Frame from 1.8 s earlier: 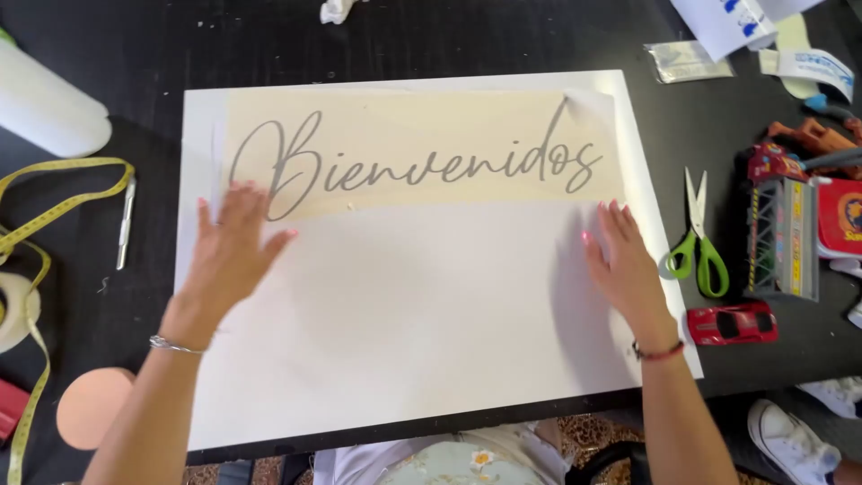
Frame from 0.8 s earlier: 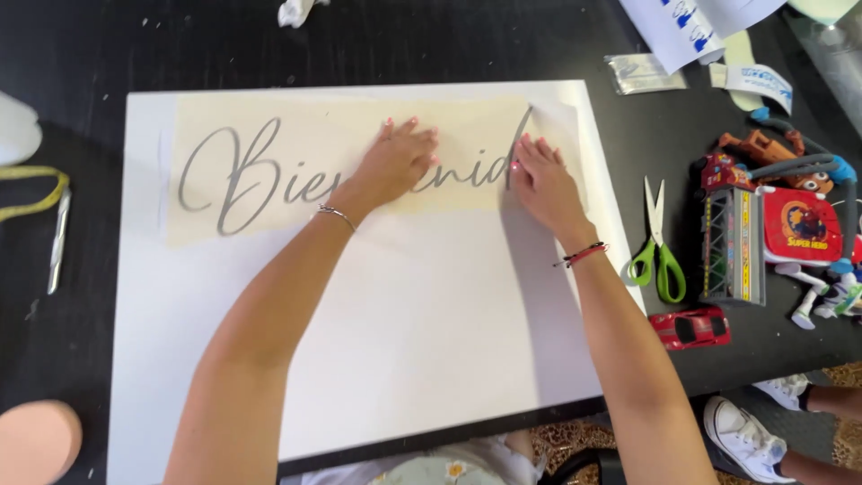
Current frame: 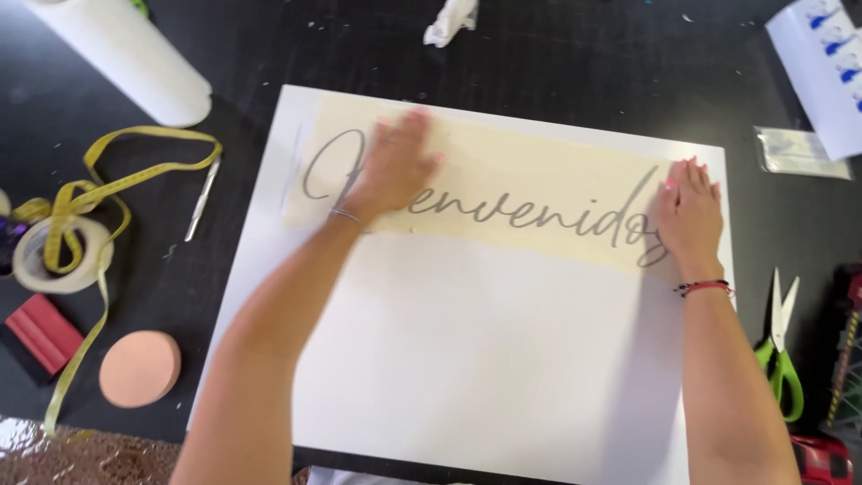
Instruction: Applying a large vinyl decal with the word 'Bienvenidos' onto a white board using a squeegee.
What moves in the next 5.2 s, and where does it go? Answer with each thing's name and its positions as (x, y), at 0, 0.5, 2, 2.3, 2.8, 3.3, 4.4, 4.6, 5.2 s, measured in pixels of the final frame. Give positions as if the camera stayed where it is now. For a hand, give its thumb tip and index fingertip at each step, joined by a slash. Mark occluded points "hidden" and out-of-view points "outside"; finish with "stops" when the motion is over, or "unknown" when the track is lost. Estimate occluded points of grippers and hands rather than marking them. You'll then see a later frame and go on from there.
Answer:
Bienvenidos vinyl decal on cream transfer tape: (492, 186) (492, 186) (505, 208) (505, 206) (498, 194) (504, 190) (508, 197) (508, 191) (520, 187)
left hand: (438, 160)/(426, 117) (423, 160)/(415, 124) (686, 290)/(675, 278) (681, 284)/(669, 275) (679, 270)/(674, 266) (689, 256)/(678, 261) (655, 187)/(644, 197) (653, 173)/(645, 179) (689, 224)/(661, 225)
right hand: (671, 186)/(680, 161) (668, 183)/(677, 160) (717, 289)/(715, 283) (716, 289)/(713, 283) (710, 289)/(700, 277) (712, 282)/(703, 274) (691, 273)/(680, 279) stops

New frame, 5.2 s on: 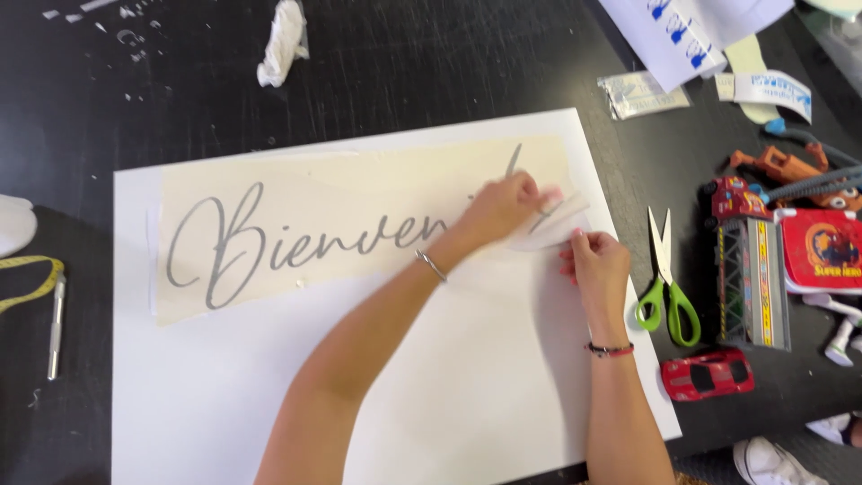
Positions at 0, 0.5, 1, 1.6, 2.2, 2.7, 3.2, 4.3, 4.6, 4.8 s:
Bienvenidos vinyl decal on cream transfer tape: (364, 220) (363, 225) (357, 224) (359, 223) (361, 220) (359, 211) (355, 213) (346, 209) (337, 210) (342, 215)
white decal backing paper: (555, 234) (570, 224) (558, 209) (548, 207) (546, 206) (550, 211) (541, 201) (517, 203) stops
left hand: (550, 194)/(533, 199) (543, 244)/(532, 225) (522, 214)/(515, 223) (508, 190)/(498, 205) (517, 190)/(500, 205) (468, 243)/(461, 241) (455, 220)/(450, 228) (415, 228)/(408, 236) (409, 218)/(406, 224) (415, 227)/(434, 208)
right hand: (578, 235)/(571, 245) (564, 236)/(590, 232) (536, 243)/(537, 231) (526, 243)/(536, 232) (527, 243)/(537, 231) (507, 253)/(505, 223) (508, 255)/(499, 238) (437, 268)/(442, 241) (439, 269)/(444, 240) (444, 260)/(439, 242)

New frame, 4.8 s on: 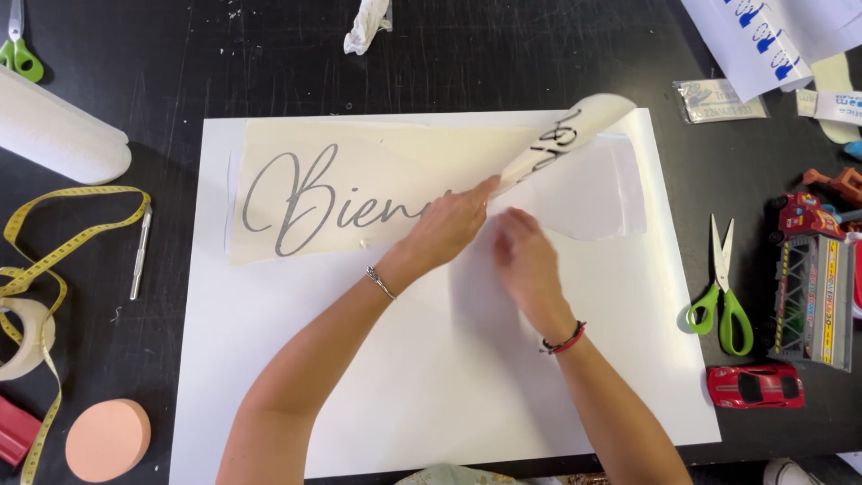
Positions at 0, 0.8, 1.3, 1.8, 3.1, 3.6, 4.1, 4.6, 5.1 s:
white decal backing paper: (586, 191) (620, 194) (578, 188) (575, 188) (531, 183) (536, 176) (549, 173) (542, 197) (536, 207)
left hand: (480, 201)/(498, 185) (560, 212)/(548, 186) (518, 129)/(517, 124) (482, 97)/(482, 97) (474, 74)/(475, 81) (473, 75)/(474, 82) (471, 76)/(474, 84) (503, 77)/(503, 83) (517, 85)/(519, 90)
right hand: (499, 238)/(496, 221) (572, 188)/(595, 172) (631, 203)/(645, 185) (559, 243)/(615, 181) (564, 179)/(546, 182) (576, 189)/(583, 175) (577, 179)/(581, 180) (548, 233)/(566, 289) (583, 229)/(579, 237)

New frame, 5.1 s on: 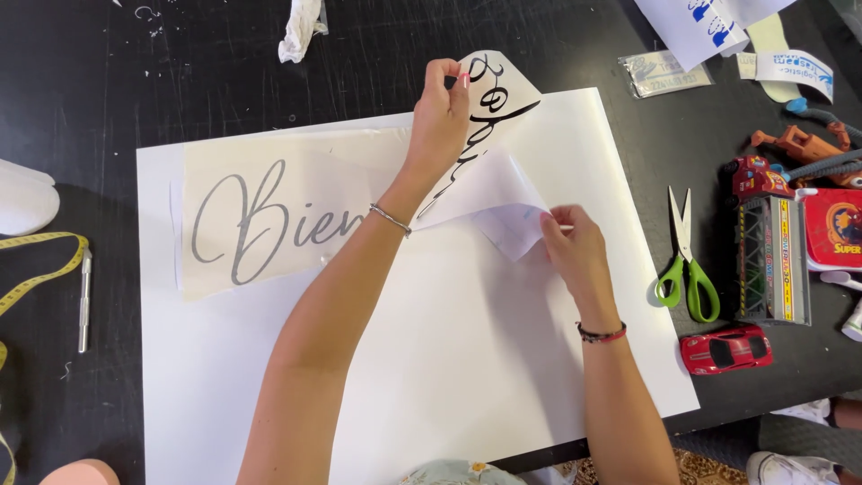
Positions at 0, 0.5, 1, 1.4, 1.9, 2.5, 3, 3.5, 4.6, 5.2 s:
Bienvenidos vinyl decal on cream transfer tape: (364, 189) (362, 187) (364, 188) (364, 187) (366, 189) (367, 188) (372, 188) (392, 186) (413, 194) (415, 194)
white decal backing paper: (498, 199) (499, 202) (499, 200) (481, 210) (499, 199) (486, 190) (490, 196) (516, 198) hidden (543, 236)
left hand: (462, 78)/(465, 83) (450, 70)/(454, 75) (456, 72)/(460, 78) (456, 73)/(459, 78) (460, 75)/(465, 81) (458, 79)/(462, 82) (473, 88)/(478, 90) (502, 116)/(505, 116) (571, 224)/(579, 209) (544, 200)/(546, 164)
right hand: (547, 217)/(544, 225) (528, 223)/(529, 236) (527, 219)/(525, 226) (498, 238)/(509, 250) (555, 230)/(540, 203) (528, 221)/(519, 185) (510, 231)/(512, 181) (492, 213)/(520, 184) (595, 179)/(599, 191) (607, 207)/(607, 208)

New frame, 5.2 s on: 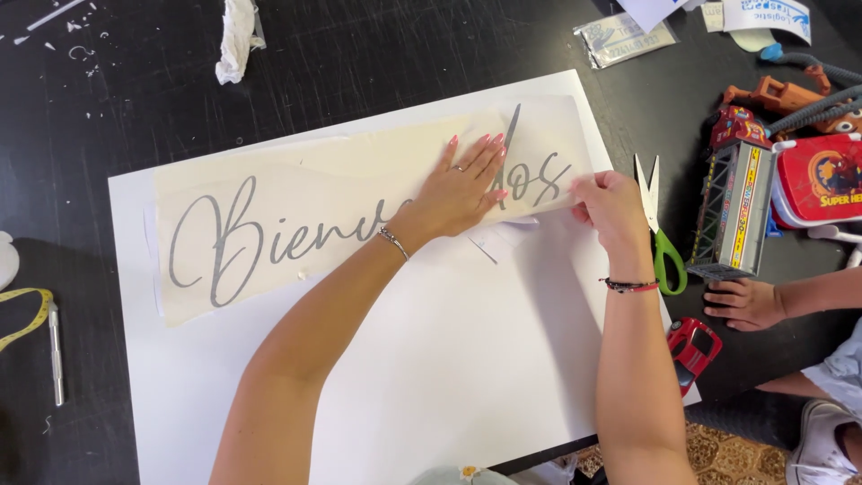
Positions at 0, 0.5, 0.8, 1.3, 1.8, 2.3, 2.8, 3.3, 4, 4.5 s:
left hand: (507, 192)/(507, 154) (522, 218)/(518, 170) (460, 165)/(451, 129) (478, 174)/(478, 135) (497, 174)/(503, 135) (485, 155)/(502, 135) (482, 151)/(500, 131) (480, 146)/(499, 126) (503, 182)/(507, 137) (503, 187)/(508, 134)
right hand: (577, 189)/(578, 190) (582, 190)/(581, 189) (583, 185)/(583, 184) (586, 166)/(587, 165) (588, 199)/(586, 194) (563, 174)/(573, 192) (569, 154)/(599, 178) (560, 204)/(626, 166) (569, 201)/(586, 200) (587, 188)/(593, 192)

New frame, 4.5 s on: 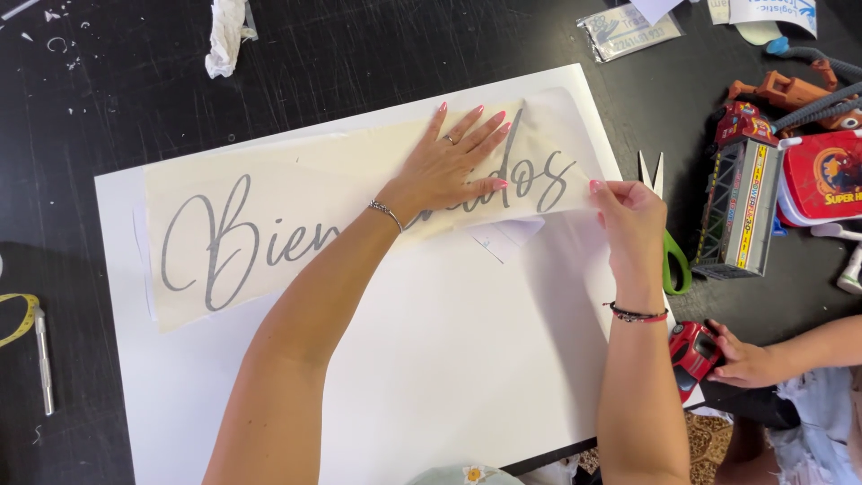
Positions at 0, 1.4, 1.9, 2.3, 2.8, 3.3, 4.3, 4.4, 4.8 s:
left hand: (506, 184)/(510, 130) (505, 164)/(505, 124) (506, 166)/(510, 128) (505, 168)/(514, 126) (505, 177)/(516, 135) (515, 212)/(533, 180) (565, 184)/(578, 173) (562, 185)/(568, 170) (509, 149)/(523, 134)
right hand: (591, 185)/(597, 189) (601, 117)/(566, 127) (559, 89)/(545, 123) (556, 85)/(544, 101) (574, 166)/(586, 167) (572, 163)/(585, 164) (576, 166)/(582, 168) stops

